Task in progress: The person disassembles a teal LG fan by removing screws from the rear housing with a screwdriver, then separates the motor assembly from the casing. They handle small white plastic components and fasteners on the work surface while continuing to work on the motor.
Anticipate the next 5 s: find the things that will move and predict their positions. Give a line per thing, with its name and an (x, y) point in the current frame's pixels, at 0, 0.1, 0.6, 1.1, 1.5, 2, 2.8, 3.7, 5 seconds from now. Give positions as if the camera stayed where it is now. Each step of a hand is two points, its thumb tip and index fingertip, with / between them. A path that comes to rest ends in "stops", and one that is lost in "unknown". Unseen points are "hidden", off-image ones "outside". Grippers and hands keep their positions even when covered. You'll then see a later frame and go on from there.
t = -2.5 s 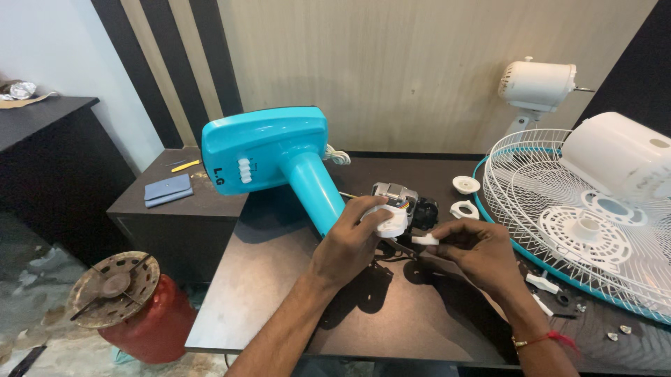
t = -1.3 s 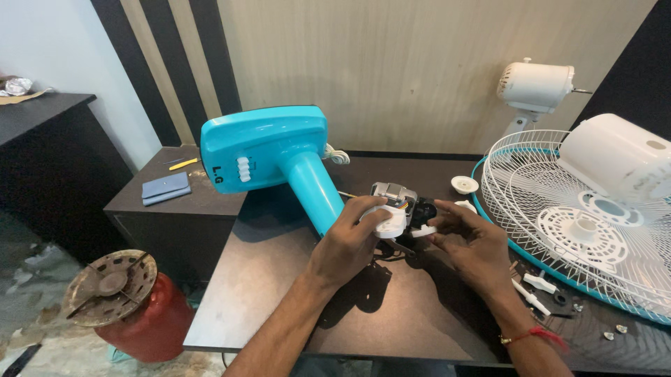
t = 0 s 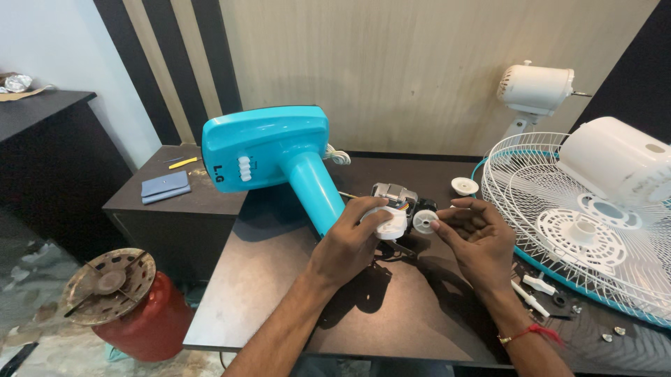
round white plastic crank disc: (425, 221) (427, 220) (424, 225) (423, 231) (428, 234) (426, 225) (423, 229) (418, 237) (443, 228)
right hand: (436, 226)/(453, 202) (437, 225)/(452, 202) (429, 230)/(435, 211) (432, 238)/(434, 207) (438, 239)/(436, 218) (430, 236)/(436, 216) (431, 238)/(435, 220) (426, 247)/(431, 240) (439, 241)/(442, 228)

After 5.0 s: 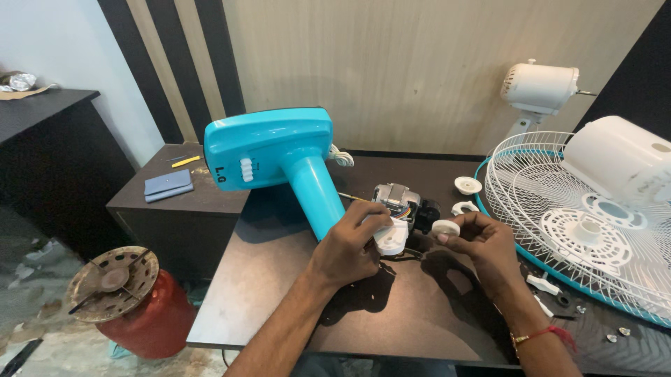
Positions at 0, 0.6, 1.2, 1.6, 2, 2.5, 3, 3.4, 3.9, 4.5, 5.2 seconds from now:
round white plastic crank disc: (446, 228) (447, 228) (432, 228) (431, 224) (429, 224) (427, 225) (428, 227) (429, 226) (443, 231) (432, 241) (433, 230)
right hand: (441, 241)/(445, 228) (442, 235)/(444, 220) (438, 237)/(435, 222) (428, 238)/(432, 219) (428, 239)/(435, 205) (426, 238)/(433, 214) (430, 238)/(436, 223) (423, 245)/(435, 234) (439, 238)/(442, 225) (448, 246)/(437, 237) (431, 239)/(436, 221)

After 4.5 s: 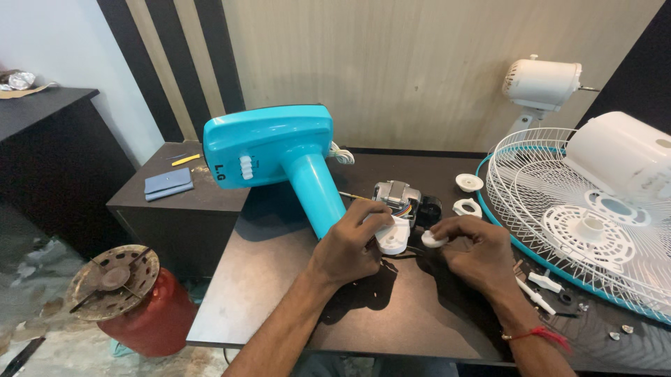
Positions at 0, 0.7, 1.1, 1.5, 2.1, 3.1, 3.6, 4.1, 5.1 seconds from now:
round white plastic crank disc: (433, 239) (434, 228) (434, 228) (435, 232) (441, 228) (447, 213) (444, 215) (439, 213) (434, 214)
left hand: (378, 240)/(391, 222) (379, 248)/(396, 225) (381, 266)/(405, 229) (380, 286)/(402, 226) (413, 241)/(409, 187) (414, 205)/(393, 180) stops
right hand: (449, 244)/(437, 235) (432, 237)/(437, 218) (431, 236)/(436, 217) (430, 238)/(436, 220) (436, 235)/(443, 221) (438, 229)/(452, 193) (437, 228)/(446, 203) (433, 227)/(443, 200) (426, 227)/(441, 203)

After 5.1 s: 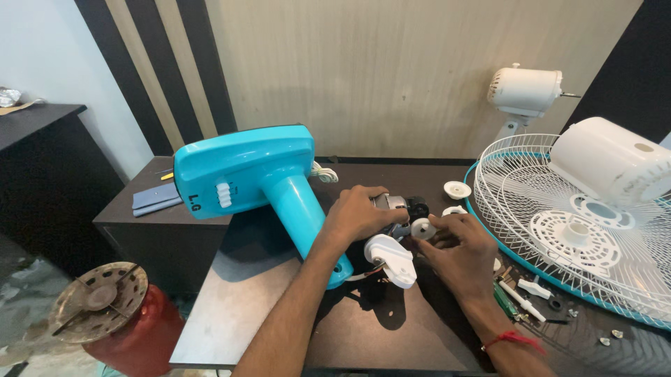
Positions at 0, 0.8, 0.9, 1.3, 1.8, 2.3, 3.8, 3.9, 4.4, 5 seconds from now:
small metal screw: (604, 340) (604, 340) (604, 340) (604, 340) (604, 340) (604, 340) (595, 342) (596, 343) (496, 303) (425, 243)
right hand: (414, 241)/(429, 217) (415, 240)/(426, 213) (414, 241)/(426, 212) (415, 242)/(428, 214) (414, 245)/(429, 213) (426, 242)/(434, 224) (602, 351)/(616, 351) (599, 346)/(612, 345) (502, 308)/(506, 300) (428, 248)/(428, 235)

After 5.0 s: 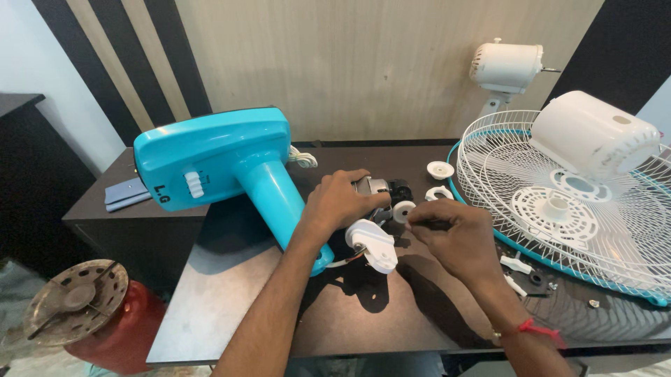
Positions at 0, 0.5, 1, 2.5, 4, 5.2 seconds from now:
left hand: (386, 201)/(367, 176) (383, 199)/(364, 177) (385, 199)/(367, 179) (387, 209)/(389, 183) (399, 228)/(375, 186) (399, 229)/(377, 182)
right hand: (412, 227)/(411, 215) (413, 222)/(416, 205) (420, 216)/(447, 194) (411, 222)/(436, 185) (415, 219)/(437, 186) (474, 270)/(485, 255)

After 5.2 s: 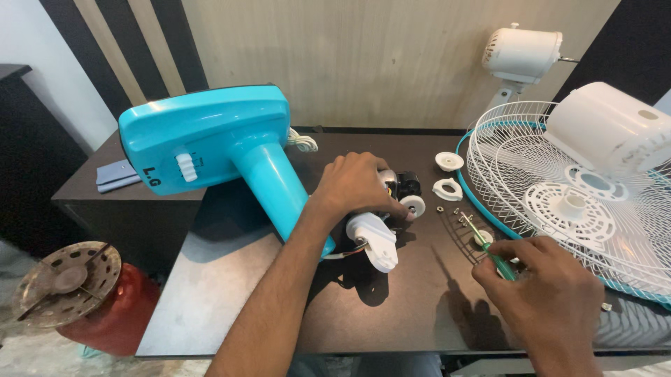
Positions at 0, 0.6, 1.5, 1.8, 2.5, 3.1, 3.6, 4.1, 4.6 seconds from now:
green-handled screwdriver: (493, 252) (441, 246) (436, 251) (435, 250) (430, 249) (432, 249) stops
right hand: (482, 266)/(495, 250) (434, 249)/(439, 240) (423, 252)/(430, 249) (421, 252)/(425, 245) (420, 251)/(425, 247) (418, 246)/(428, 241) (420, 249)/(429, 240) (425, 248)/(431, 233) (425, 252)/(431, 233)

